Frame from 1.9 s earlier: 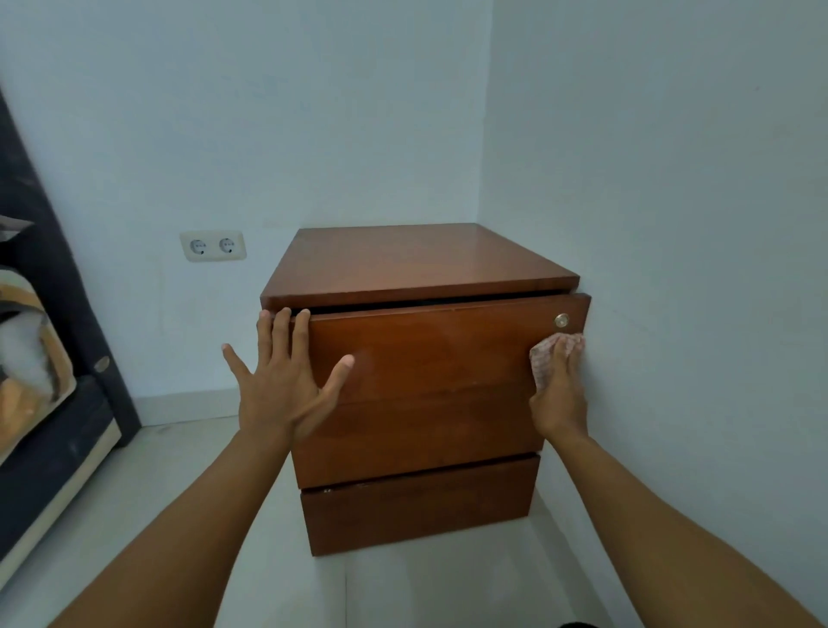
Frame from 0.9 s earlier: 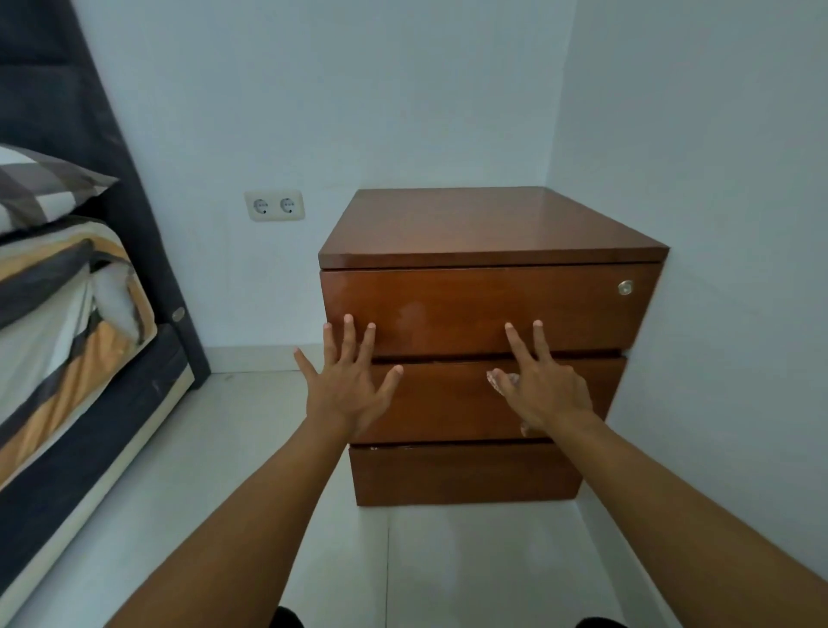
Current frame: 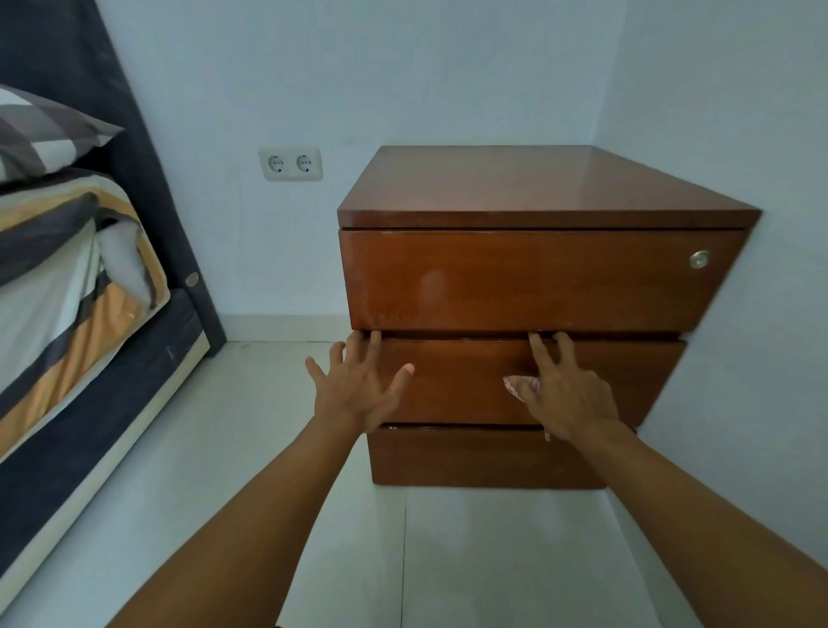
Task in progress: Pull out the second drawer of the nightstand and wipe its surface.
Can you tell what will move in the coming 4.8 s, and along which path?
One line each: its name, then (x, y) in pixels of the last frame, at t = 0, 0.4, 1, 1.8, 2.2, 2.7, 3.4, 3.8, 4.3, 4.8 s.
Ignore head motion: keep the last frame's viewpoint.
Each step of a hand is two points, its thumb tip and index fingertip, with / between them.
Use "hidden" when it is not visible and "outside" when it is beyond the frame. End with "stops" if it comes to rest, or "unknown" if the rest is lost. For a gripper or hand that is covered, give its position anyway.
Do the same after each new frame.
red and white checked cloth: (520, 387) (525, 384) (383, 325) (609, 355) (660, 351) (437, 353) (670, 354) (431, 378) (642, 387) (430, 402)
plain wooden drawer: (507, 381) (512, 390) (512, 397) stops
left hand: (410, 363)/(377, 323) (414, 364)/(379, 326) (361, 378)/(362, 345) (395, 368)/(368, 338) (390, 374)/(369, 338) (388, 374)/(366, 338) (400, 381)/(370, 341) stops
right hand: (514, 377)/(534, 332) (519, 370)/(537, 329) (394, 334)/(378, 310) (624, 373)/(618, 353) (659, 366)/(662, 362) (422, 416)/(419, 352) (655, 390)/(669, 344) (396, 409)/(411, 371) (606, 404)/(649, 379) (429, 436)/(418, 407)

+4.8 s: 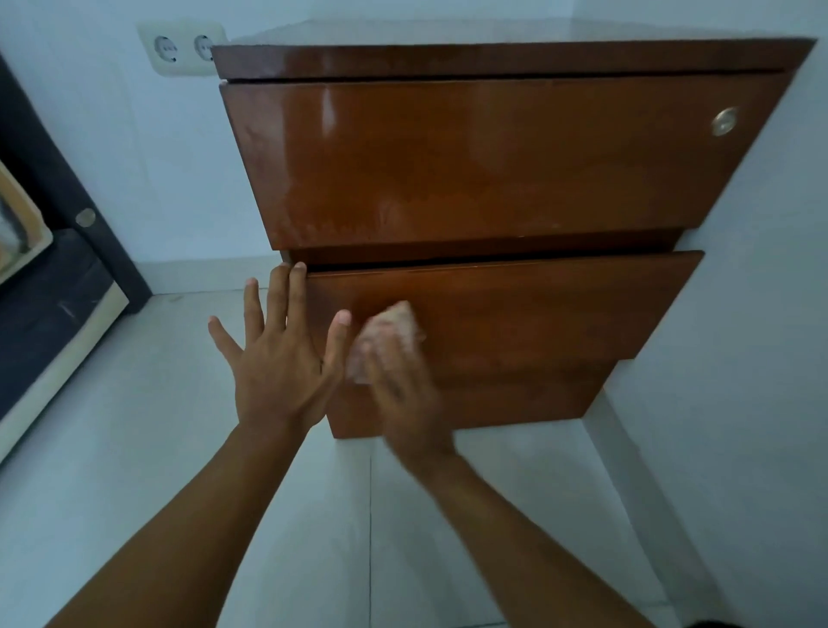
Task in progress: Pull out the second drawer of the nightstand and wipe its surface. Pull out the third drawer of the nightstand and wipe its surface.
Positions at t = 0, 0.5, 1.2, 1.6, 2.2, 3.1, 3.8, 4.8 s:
red and white checked cloth: (386, 337) (533, 341) (626, 329) (550, 387) (530, 388) (495, 439) (511, 436) (362, 385)
left hand: (346, 312)/(298, 266) (346, 313)/(298, 268) (354, 314)/(299, 264) (380, 357)/(334, 306) (373, 331)/(331, 287) (364, 392)/(331, 360) (372, 394)/(335, 369) (319, 422)/(326, 376)
right hand: (386, 377)/(370, 343) (520, 380)/(523, 332) (632, 334)/(630, 320) (531, 350)/(557, 294) (513, 341)/(536, 284) (474, 401)/(489, 355) (481, 400)/(491, 353) (338, 413)/(334, 378)

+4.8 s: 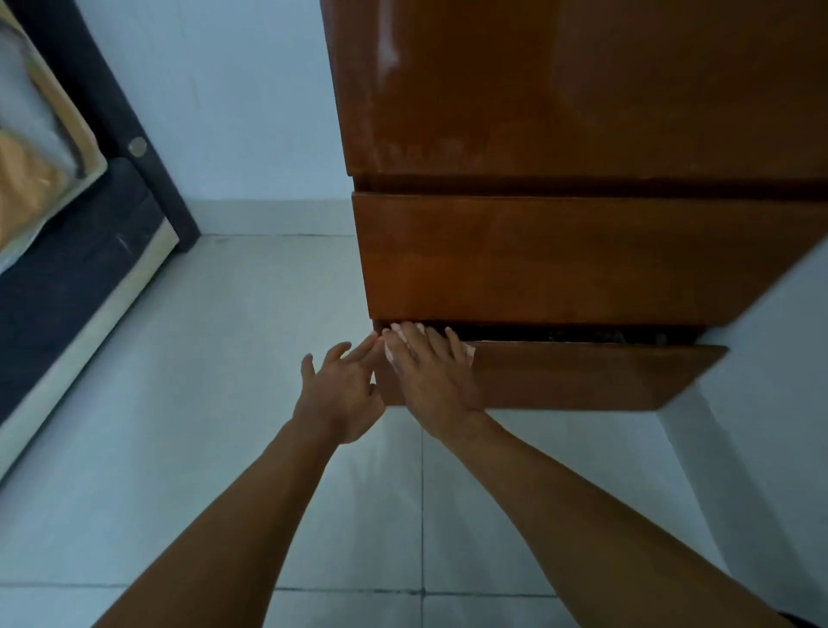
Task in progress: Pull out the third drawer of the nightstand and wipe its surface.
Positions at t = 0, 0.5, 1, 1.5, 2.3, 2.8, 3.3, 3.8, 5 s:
red and white checked cloth: (427, 343) (591, 345) (695, 346) (478, 358) (682, 354) (496, 351) (619, 364) (641, 360) (644, 392)
left hand: (385, 378)/(392, 330) (440, 376)/(395, 330) (436, 382)/(398, 330) (437, 389)/(396, 332) (428, 389)/(400, 331) (416, 392)/(396, 337) (425, 391)/(396, 345) (428, 389)/(396, 345) (423, 384)/(395, 344)
right hand: (400, 370)/(397, 333) (595, 351)/(595, 344) (709, 352)/(713, 345) (492, 364)/(475, 339) (700, 363)/(680, 355) (493, 375)/(486, 324) (566, 386)/(598, 354) (611, 406)/(637, 360) (623, 417)/(624, 393)

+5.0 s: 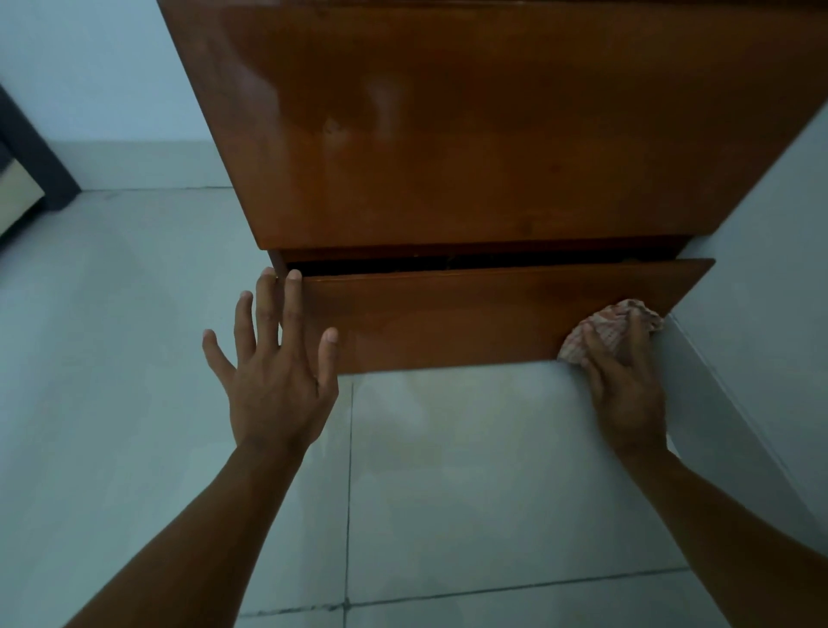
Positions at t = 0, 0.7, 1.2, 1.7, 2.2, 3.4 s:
red and white checked cloth: (611, 329) (550, 425) (545, 394) (540, 357) hidden hidden
plain wooden drawer: (481, 319) (481, 319) (482, 311) (472, 300) stops
left hand: (328, 329)/(288, 278) (341, 348)/(301, 294) (361, 339)/(312, 287) (384, 340)/(344, 302) unknown
right hand: (589, 361)/(588, 332) (560, 355)/(575, 317) (520, 347)/(551, 282) (534, 325)/(533, 273) unknown

